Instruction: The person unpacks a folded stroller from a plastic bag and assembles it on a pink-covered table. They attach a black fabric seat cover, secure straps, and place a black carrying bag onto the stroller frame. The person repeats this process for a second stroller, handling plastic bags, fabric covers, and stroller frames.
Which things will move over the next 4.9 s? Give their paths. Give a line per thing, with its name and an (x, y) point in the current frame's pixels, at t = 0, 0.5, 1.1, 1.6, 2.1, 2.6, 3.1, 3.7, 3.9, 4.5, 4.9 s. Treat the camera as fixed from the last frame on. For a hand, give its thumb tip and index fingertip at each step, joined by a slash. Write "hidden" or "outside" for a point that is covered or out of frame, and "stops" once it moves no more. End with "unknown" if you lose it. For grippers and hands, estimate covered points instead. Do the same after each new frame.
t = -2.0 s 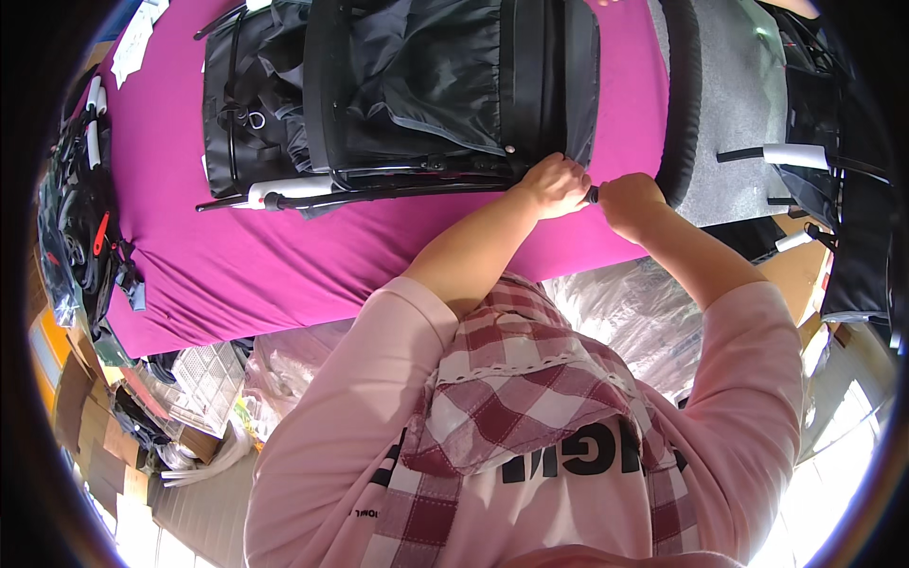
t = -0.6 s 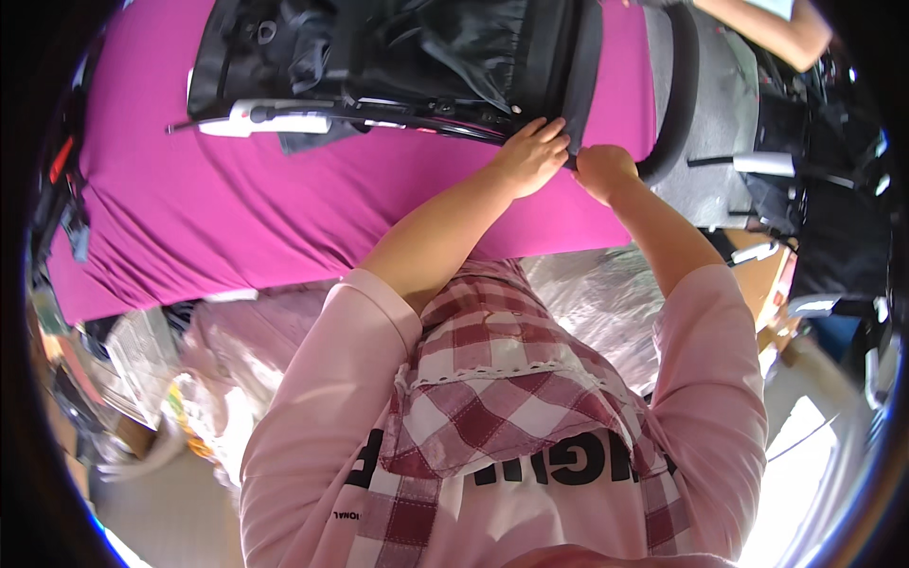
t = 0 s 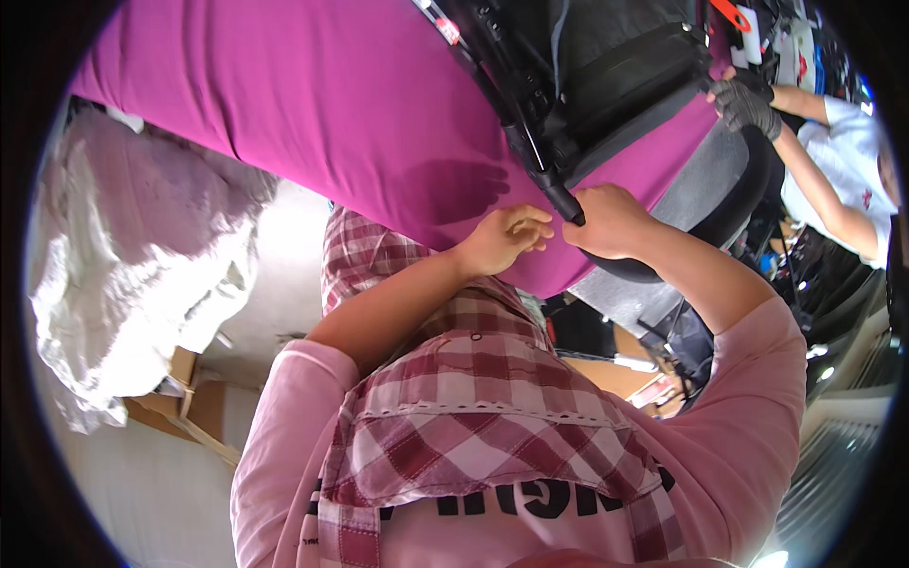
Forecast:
black stroller seat frame with curved handle: (604, 64) (592, 12) outside outside outside outside outside outside outside outside outside
left hand: (536, 228)/(547, 230) (521, 231)/(541, 226) (530, 220)/(551, 228) (528, 228)/(537, 232) (551, 224)/(558, 204) (543, 222)/(555, 188) (515, 204)/(527, 173) (500, 183)/(525, 164) (496, 194)/(524, 167) (470, 185)/(497, 162) (241, 197)/(245, 186)
right hand: (571, 228)/(589, 224) (539, 237)/(554, 226) (546, 245)/(553, 230) (540, 251)/(543, 232) (566, 242)/(582, 231) (564, 234)/(579, 232) (548, 234)/(546, 229) (545, 226)/(543, 206) (677, 240)/(718, 234) (664, 197)/(654, 189) (607, 209)/(594, 216)

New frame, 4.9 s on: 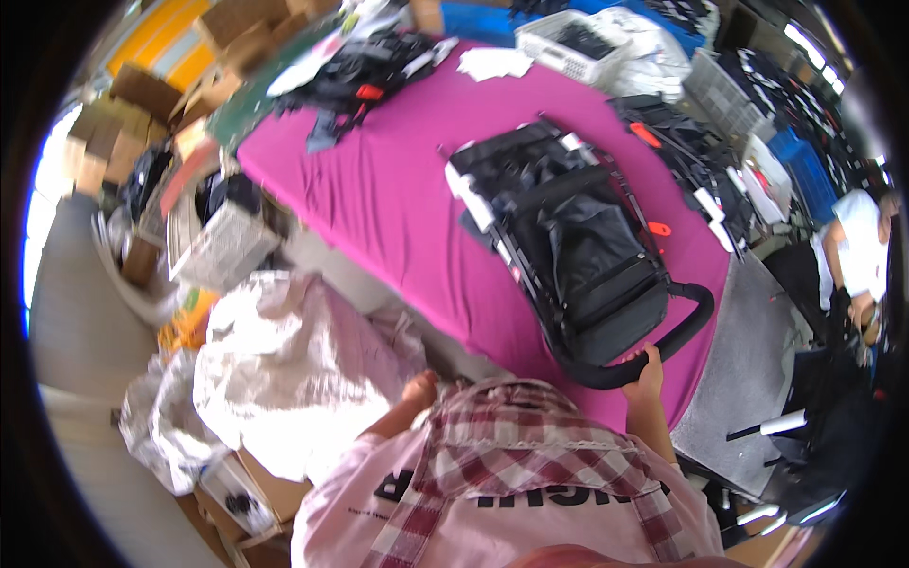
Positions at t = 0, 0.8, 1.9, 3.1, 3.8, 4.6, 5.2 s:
black stroller seat frame with curved handle: (571, 239) (541, 210) (534, 217) (504, 166) stops
left hand: (432, 385)/(434, 380) (416, 387)/(415, 383) (386, 304)/(384, 308) (286, 263)/(288, 266) (280, 132)/(274, 115) (300, 109)/(303, 106) (297, 109)/(301, 104)
right hand: (647, 341)/(643, 348) (579, 313)/(571, 313) (593, 325)/(606, 331) (326, 200)/(336, 198) (323, 164)/(329, 161) (352, 136)/(356, 122) (333, 131)/(339, 128)

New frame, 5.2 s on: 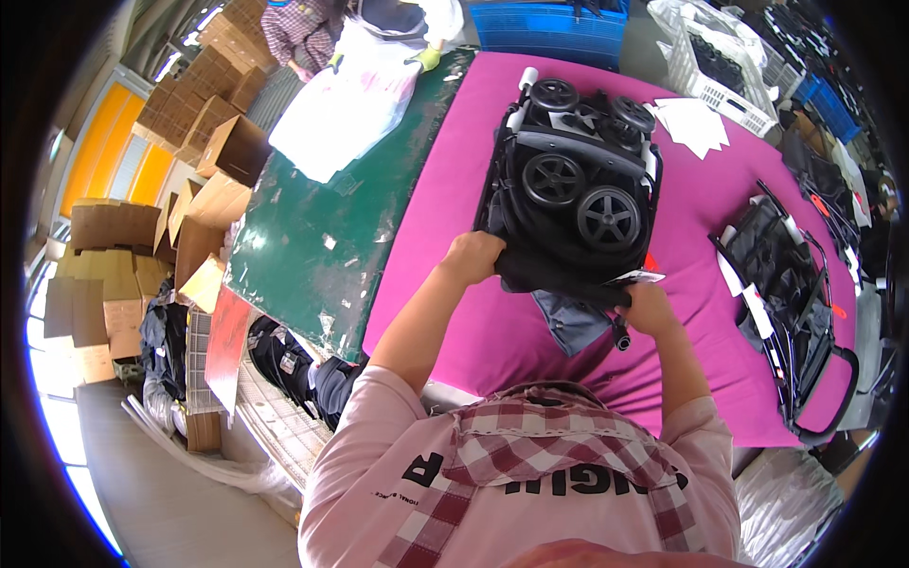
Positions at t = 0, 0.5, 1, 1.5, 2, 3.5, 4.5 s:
clear plastic bag with red print: hidden hidden hidden hidden hidden (361, 225) (341, 235)
left hand: (493, 266)/(496, 255) (433, 328)/(425, 297) (410, 312)/(411, 305) (379, 298)/(374, 286) (357, 334)/(355, 322) (373, 351)/(365, 351) (342, 346)/(340, 346)
right hand: (620, 311)/(622, 301) (636, 328)/(648, 310) (469, 340)/(462, 333) (397, 336)/(396, 328) (404, 336)/(405, 326) (419, 292)/(422, 300) (379, 307)/(393, 313)

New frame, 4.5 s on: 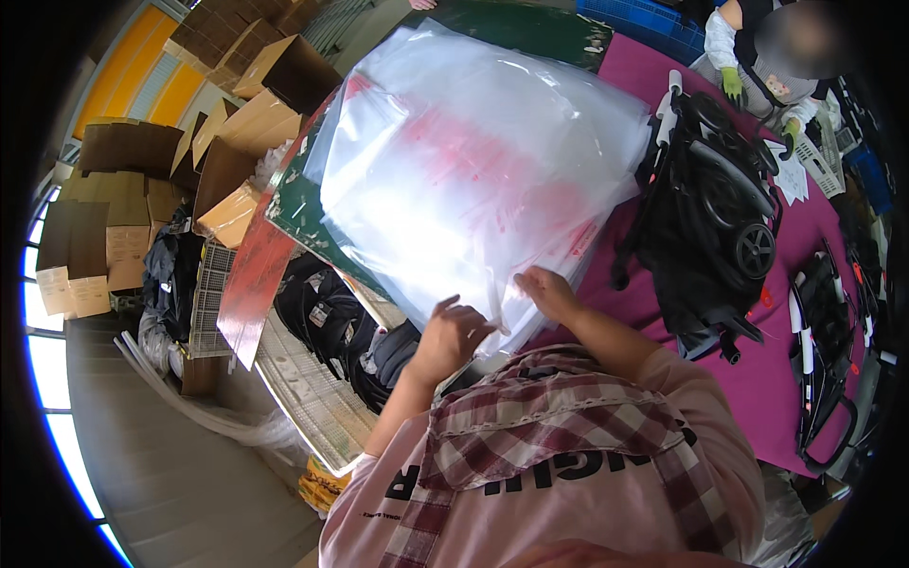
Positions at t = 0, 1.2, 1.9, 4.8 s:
clear plastic bag with red print: (476, 185) (505, 214) (538, 201) (540, 219)
left hand: (492, 330)/(486, 329) (537, 366)/(528, 347) (563, 334)/(551, 344) (476, 303)/(504, 260)
right hand: (516, 282)/(525, 289) (566, 298)/(567, 304) (567, 348)/(573, 350) (510, 320)/(511, 310)

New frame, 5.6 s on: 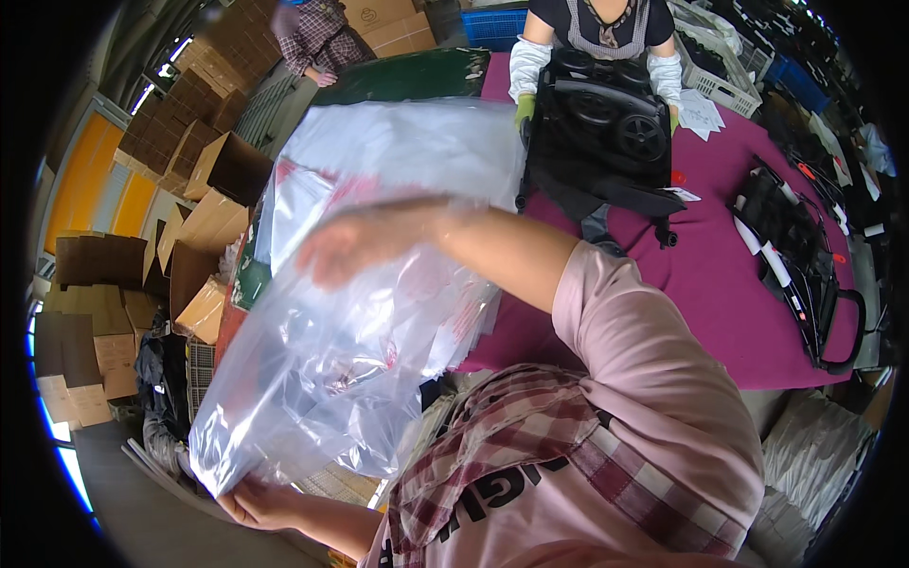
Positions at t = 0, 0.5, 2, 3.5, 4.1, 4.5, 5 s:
black stroller seat frame with curved handle: (793, 256) (793, 256) (793, 256) (793, 256) (793, 256) (804, 277) (793, 276)
clear plastic bag with red print: (341, 341) (447, 251) (622, 184) (618, 130) stops
left hand: (236, 463)/(219, 448) (359, 268)/(350, 233) (597, 75)/(581, 66) (596, 280)/(606, 274) (635, 302)/(641, 292) (681, 316)/(678, 303) (679, 317)/(674, 304)
right hand: (334, 259)/(314, 241) (442, 379)/(431, 334) (689, 256)/(670, 247) (656, 356)/(655, 358) (677, 341)/(678, 338) (757, 253)/(762, 238) (753, 278)/(754, 269)

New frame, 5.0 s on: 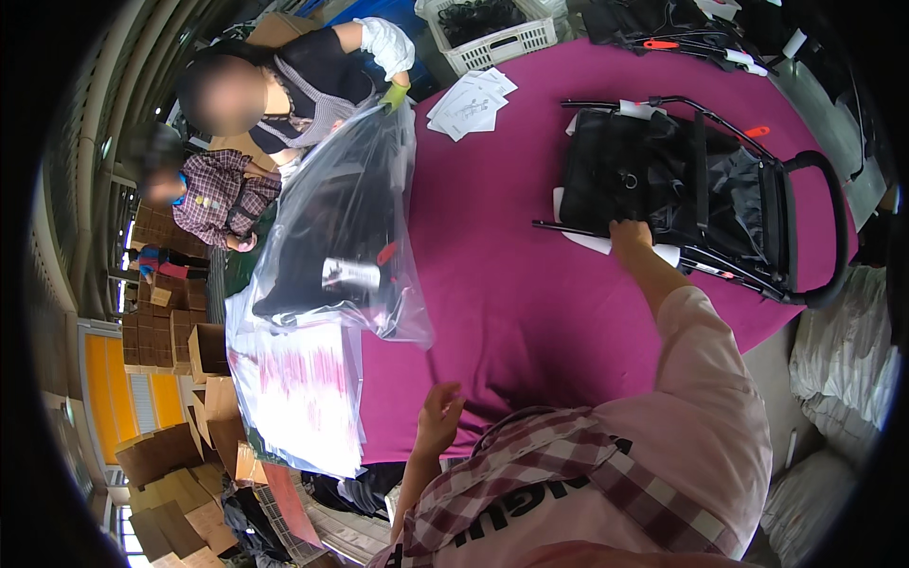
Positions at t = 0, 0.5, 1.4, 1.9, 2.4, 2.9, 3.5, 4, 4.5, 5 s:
black stroller seat frame with curved handle: (689, 192) (733, 248) (739, 247) (738, 237) (738, 231) (743, 234) (749, 229) stops
left hand: (460, 400)/(456, 386) (447, 395)/(448, 385) (585, 357)/(578, 336) (613, 339)/(596, 317) (644, 340)/(627, 331) (619, 316)/(604, 298) (608, 343)/(600, 322) (563, 386)/(561, 365) (538, 402)/(533, 385) (528, 422)/(526, 408)
right hand: (618, 246)/(618, 231) (708, 369)/(714, 351) (691, 256)/(693, 252) (697, 160)/(700, 158) (697, 155)/(704, 166) (730, 144)/(735, 147) (724, 209)/(722, 185) (658, 345)/(659, 336) (613, 375)/(616, 368) (610, 388)/(611, 381)

